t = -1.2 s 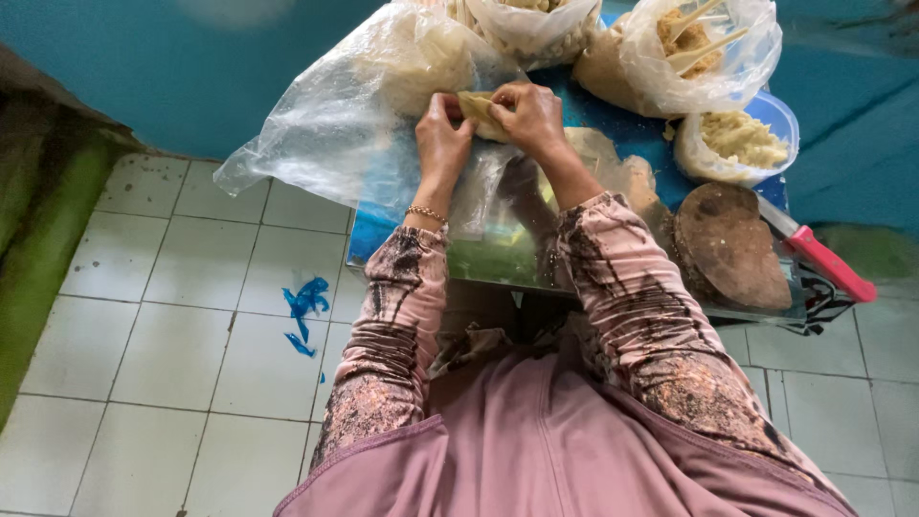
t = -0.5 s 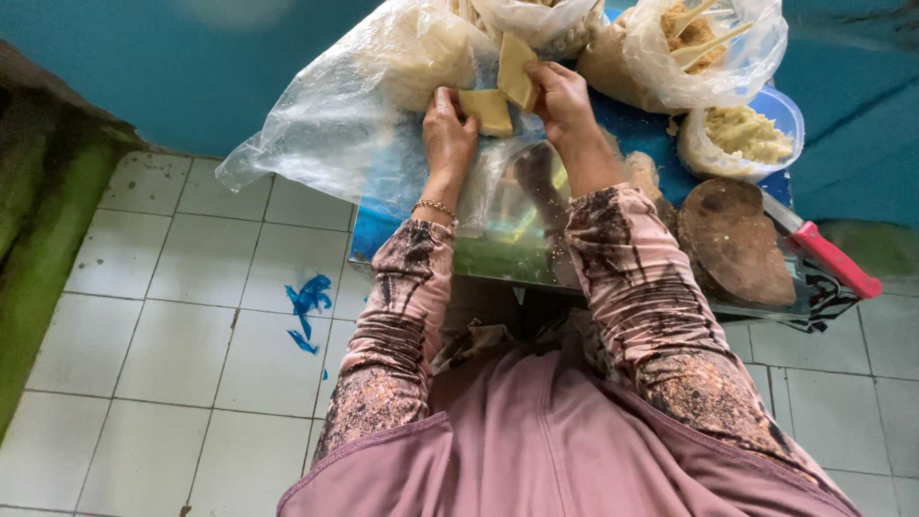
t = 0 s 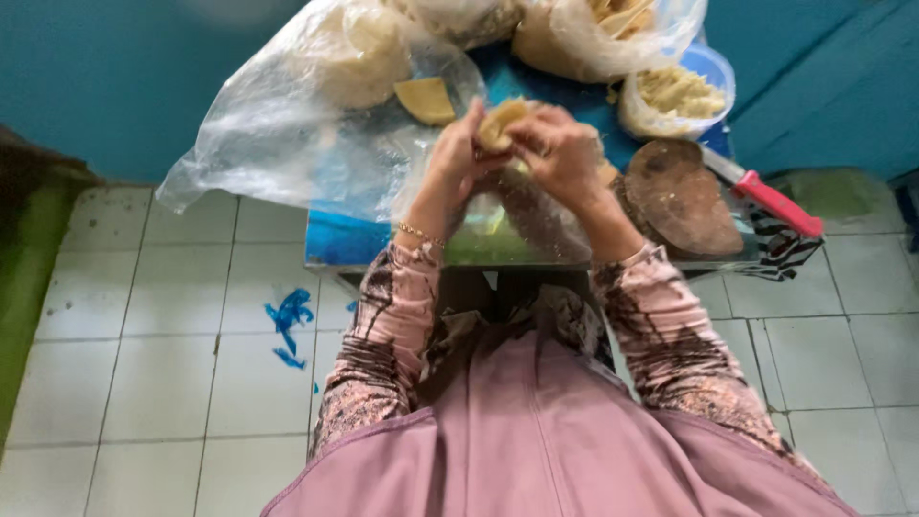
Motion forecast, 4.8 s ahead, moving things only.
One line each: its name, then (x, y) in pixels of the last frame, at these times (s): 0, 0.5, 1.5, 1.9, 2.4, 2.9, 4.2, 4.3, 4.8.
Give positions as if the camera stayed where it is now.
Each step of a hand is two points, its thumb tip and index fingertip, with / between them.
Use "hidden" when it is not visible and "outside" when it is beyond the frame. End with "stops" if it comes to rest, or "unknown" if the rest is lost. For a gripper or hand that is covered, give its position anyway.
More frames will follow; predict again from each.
stack of yellow dough wrappers: (501, 124) (504, 139) (508, 137) (503, 140) (502, 139) (507, 140) (473, 132) (479, 133) (496, 153)
left hand: (478, 107)/(500, 117) (485, 135)/(502, 126) (495, 142)/(503, 128) (503, 151)/(504, 128) (505, 149)/(504, 126) (515, 162)/(510, 131) (468, 149)/(459, 117) (473, 153)/(465, 120) (503, 160)/(500, 155)
right hand: (511, 145)/(512, 129) (510, 156)/(511, 147) (518, 154)/(519, 146) (523, 154)/(520, 148) (523, 159)/(520, 150) (524, 161)/(521, 155) (538, 173)/(537, 159) (546, 167)/(541, 153) (512, 170)/(514, 155)

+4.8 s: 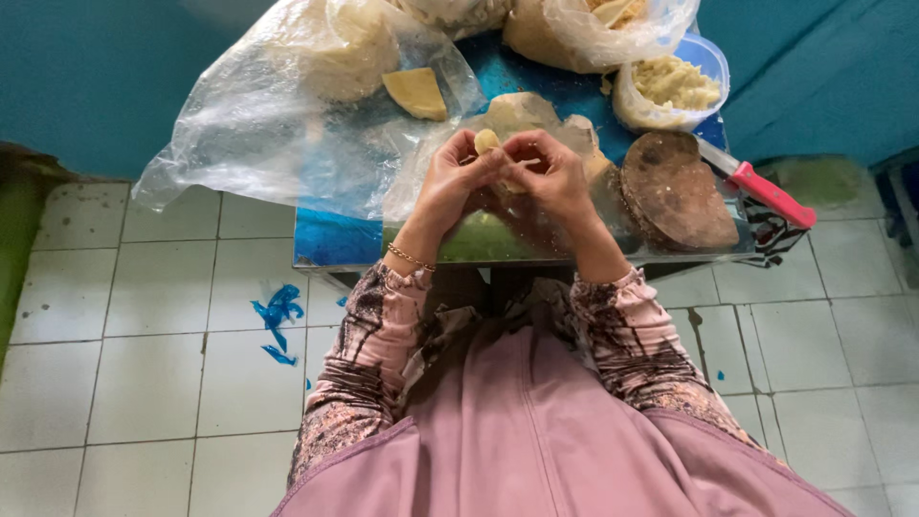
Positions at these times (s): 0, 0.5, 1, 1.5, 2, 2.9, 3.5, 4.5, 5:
stack of yellow dough wrappers: (488, 145) (503, 153) (504, 153) (508, 153) (494, 137) (490, 144) (480, 139) (500, 154) (504, 161)
thin single dough wrapper: hidden hidden hidden hidden (561, 144) (567, 151) (536, 151) stops
left hand: (496, 152)/(492, 147) (498, 155)/(499, 159) (503, 158)/(503, 160) (510, 166)/(509, 164) (472, 137)/(472, 139) (477, 139)/(476, 141) (465, 134)/(464, 136) (493, 151)/(492, 151) (498, 153)/(499, 158)
right hand: (504, 162)/(507, 147) (519, 167)/(521, 153) (524, 170)/(523, 161) (531, 166)/(529, 162) (604, 132)/(599, 133) (572, 149)/(574, 135) (537, 178)/(533, 166) (542, 162)/(544, 147) (522, 176)/(518, 162)

